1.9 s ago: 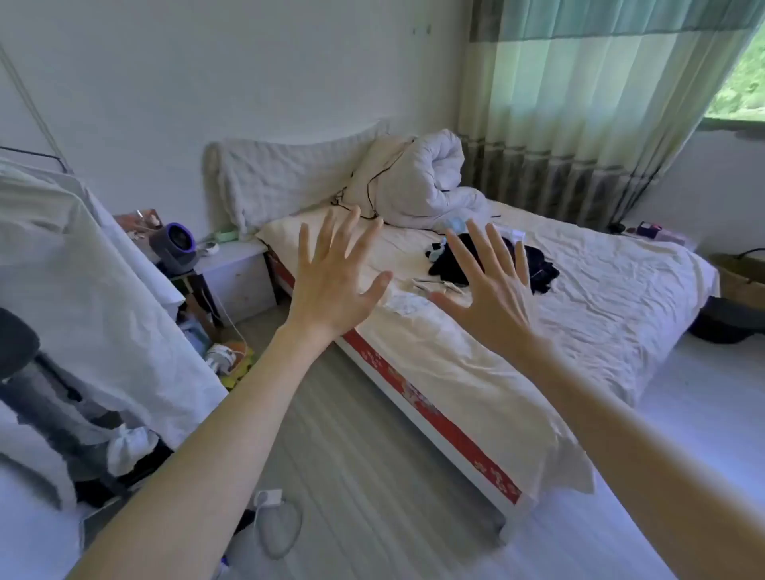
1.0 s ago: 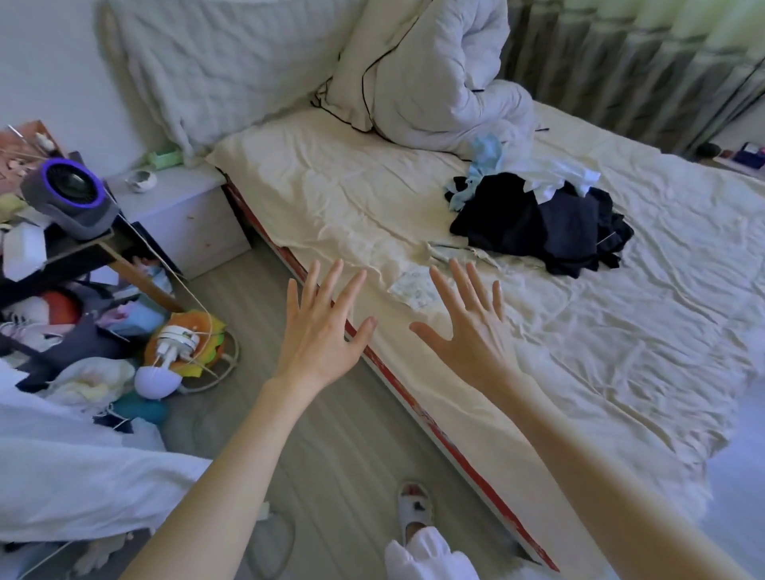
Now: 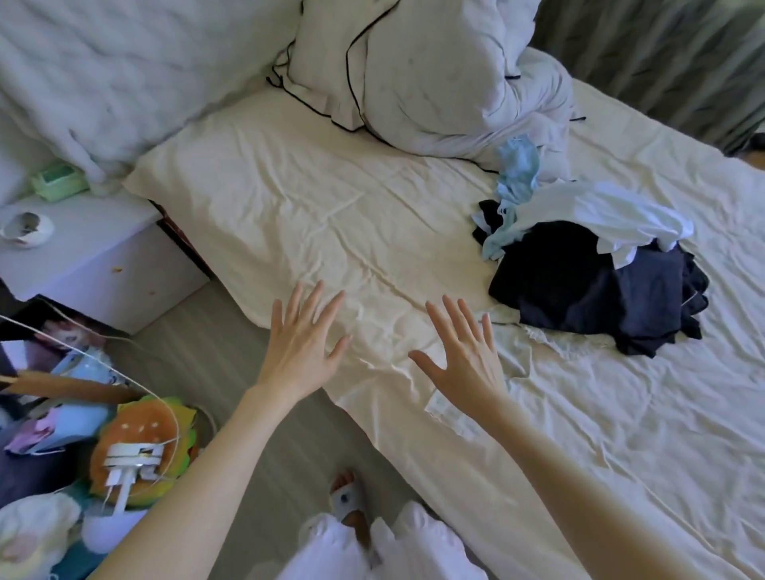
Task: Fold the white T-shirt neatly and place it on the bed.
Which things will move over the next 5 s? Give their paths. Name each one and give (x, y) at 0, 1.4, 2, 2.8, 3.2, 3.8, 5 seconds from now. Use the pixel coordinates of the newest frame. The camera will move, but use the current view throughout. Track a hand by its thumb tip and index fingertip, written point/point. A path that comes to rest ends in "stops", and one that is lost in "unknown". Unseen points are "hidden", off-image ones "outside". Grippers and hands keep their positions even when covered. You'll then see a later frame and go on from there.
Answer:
white T-shirt with pink lettering: (604, 213) (600, 213) (466, 297) (375, 296) (360, 239) (370, 254) (404, 256)
left hand: (350, 333)/(339, 286) (467, 296)/(467, 281) (508, 248)/(509, 210) (379, 205)/(381, 205) (366, 130)/(367, 134) (306, 122)/(295, 117) (396, 176)/(395, 126)
right hand: (410, 347)/(430, 296) (590, 220)/(586, 224) (512, 215)/(508, 212) (390, 312)/(407, 276) (392, 263)/(398, 242) (417, 152)/(413, 155) (442, 148)/(443, 150)

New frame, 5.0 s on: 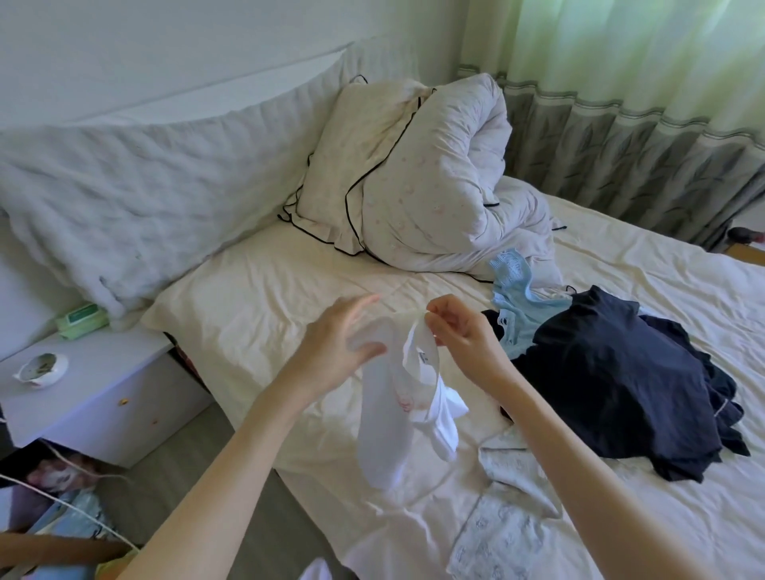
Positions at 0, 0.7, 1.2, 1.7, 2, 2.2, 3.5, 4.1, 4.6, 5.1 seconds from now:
white T-shirt with pink lettering: (404, 395) (409, 398) (379, 396) (372, 381) (421, 401) (427, 416) (388, 532) (389, 416) stops
left hand: (385, 344)/(381, 297) (425, 304)/(427, 306) (407, 301)/(408, 305) (367, 274)/(364, 281) (325, 335)/(331, 338) (326, 378)/(327, 383) (265, 430)/(268, 424) (339, 306)/(338, 307) (315, 349)/(317, 345) (296, 363)/(297, 357)
right hand: (427, 315)/(427, 321) (425, 365)/(432, 350) (429, 361)/(427, 354) (440, 378)/(432, 373) (492, 343)/(497, 346) (510, 370)/(518, 382) (499, 426)/(496, 429) (426, 308)/(430, 310) (371, 363)/(375, 354) (360, 381)/(366, 361)

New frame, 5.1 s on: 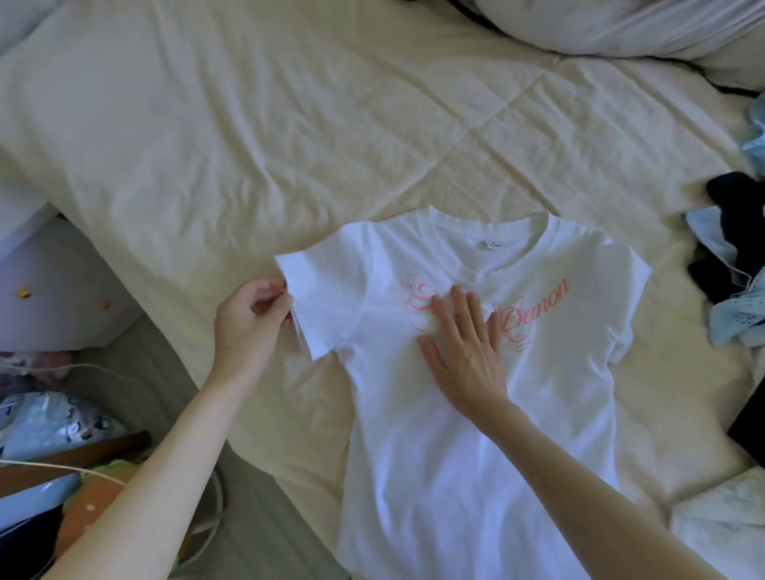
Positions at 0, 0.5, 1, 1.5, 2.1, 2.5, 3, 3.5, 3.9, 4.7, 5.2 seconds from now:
white T-shirt with pink lettering: (478, 407) (480, 393) (476, 402) (464, 398) (472, 426) (477, 440) (473, 428) (483, 426) (486, 422) (488, 425) (492, 432)
left hand: (281, 294)/(283, 281) (263, 256)/(268, 253) (334, 446)/(337, 433) (331, 508)/(334, 520) outside outside/(310, 578) (511, 464)/(495, 397) (506, 446)/(487, 387) (509, 447)/(489, 389) (510, 446)/(492, 389) (465, 335)/(475, 331)
right hand: (423, 336)/(436, 290) (325, 362)/(325, 313) (403, 474)/(403, 434) (608, 551)/(623, 535) outside outside (658, 409)/(651, 427) (688, 362)/(692, 373) (665, 377)/(677, 397) (662, 398)/(683, 417) (575, 398)/(562, 379)

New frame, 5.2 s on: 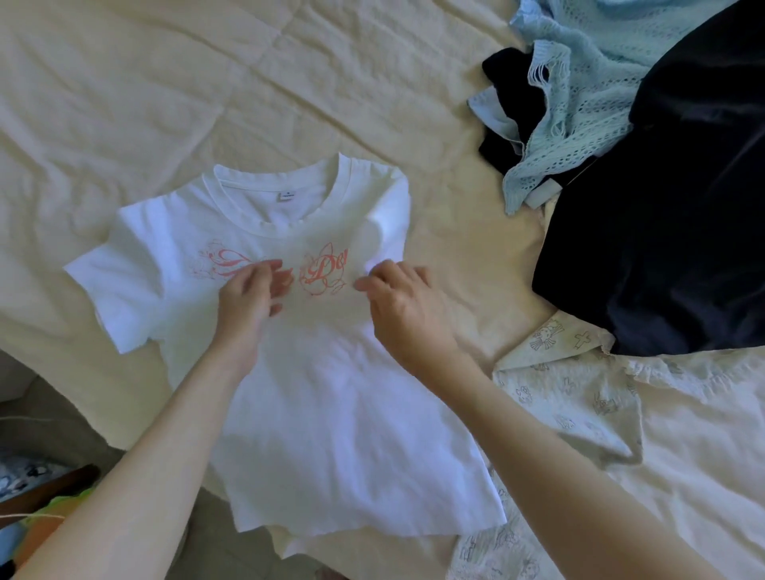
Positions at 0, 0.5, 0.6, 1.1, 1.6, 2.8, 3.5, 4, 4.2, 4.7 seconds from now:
white T-shirt with pink lettering: (305, 347) (307, 348) (309, 344) (312, 335) (309, 332) (305, 346) (277, 359) (272, 348) (297, 346) (304, 349)
left hand: (268, 267)/(284, 261) (388, 183)/(377, 180) (392, 180)/(389, 182) (366, 169)/(369, 172) (368, 215)/(354, 225) (336, 368)/(334, 327) (72, 313)/(62, 308) (82, 262)/(87, 261) (172, 273)/(178, 263) (182, 323)/(181, 324)
right hand: (379, 295)/(362, 281) (403, 297)/(393, 312) (413, 291)/(415, 291) (422, 284)/(424, 286) (404, 306)/(419, 314) (383, 374)/(389, 331) (175, 365)/(173, 314) (157, 345)/(158, 299) (218, 353)/(232, 311) (181, 274)/(182, 230)

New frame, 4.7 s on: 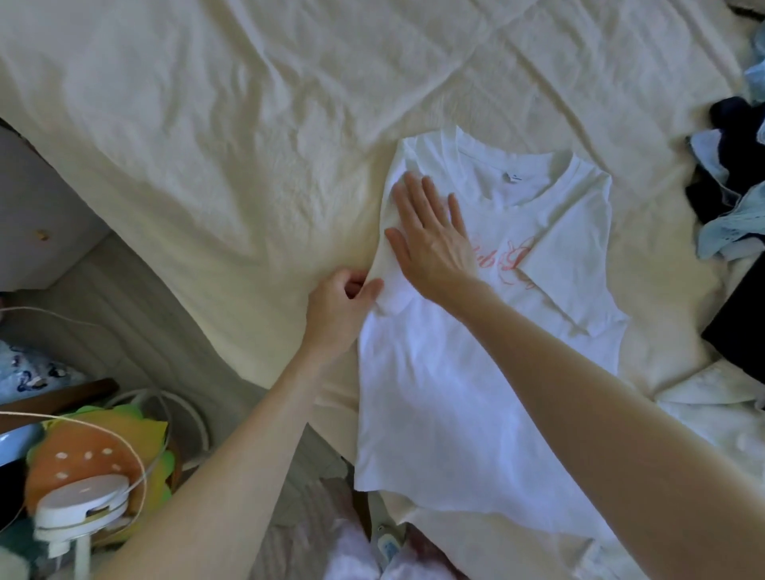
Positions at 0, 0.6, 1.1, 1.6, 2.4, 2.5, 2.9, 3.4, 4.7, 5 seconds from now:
white T-shirt with pink lettering: (490, 335) (487, 327) (487, 321) (488, 342) (518, 434) (527, 438) (548, 395) (506, 320) (490, 323) (488, 395)
left hand: (377, 277)/(374, 278) (369, 316)/(366, 320) (380, 474)/(379, 471) (362, 536)/(366, 540) outside outside (354, 451)/(359, 454) (348, 246)/(355, 248) (352, 401)/(361, 414) (356, 488)/(356, 487)
right hand: (394, 228)/(403, 181) (392, 295)/(398, 247) (465, 442)/(466, 396) (631, 506)/(632, 485) outside outside (759, 442)/outside (680, 242)/(695, 245) (641, 405)/(654, 405) (642, 493)/(639, 476)

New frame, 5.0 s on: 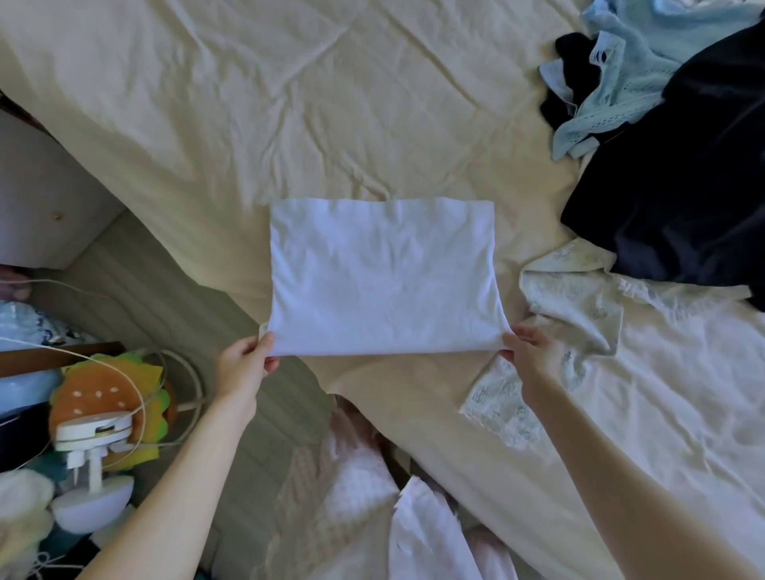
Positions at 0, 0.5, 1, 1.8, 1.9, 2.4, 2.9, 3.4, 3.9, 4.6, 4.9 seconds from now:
white T-shirt with pink lettering: (385, 277) (389, 278) (457, 271) (452, 279) (454, 280) (449, 354) (447, 307) (442, 304) (439, 303) (442, 308) (448, 337)
left hand: (271, 334)/(273, 338) (294, 316)/(294, 324) (472, 340)/(469, 325) (406, 330)/(391, 322) (406, 331)/(405, 338) (397, 415)/(391, 420) (391, 271)/(397, 282) (410, 290)/(407, 260) (421, 310)/(404, 266) (391, 291)/(389, 289) (395, 313)/(393, 309)
right hand: (505, 337)/(508, 329) (409, 350)/(401, 322) (535, 312)/(509, 317) (500, 339)/(505, 341) (499, 341)/(501, 338) (500, 421)/(513, 426) (515, 280)/(512, 285) (457, 329)/(460, 297) (448, 324)/(451, 288) (487, 307)/(486, 312) (494, 330)/(494, 329)

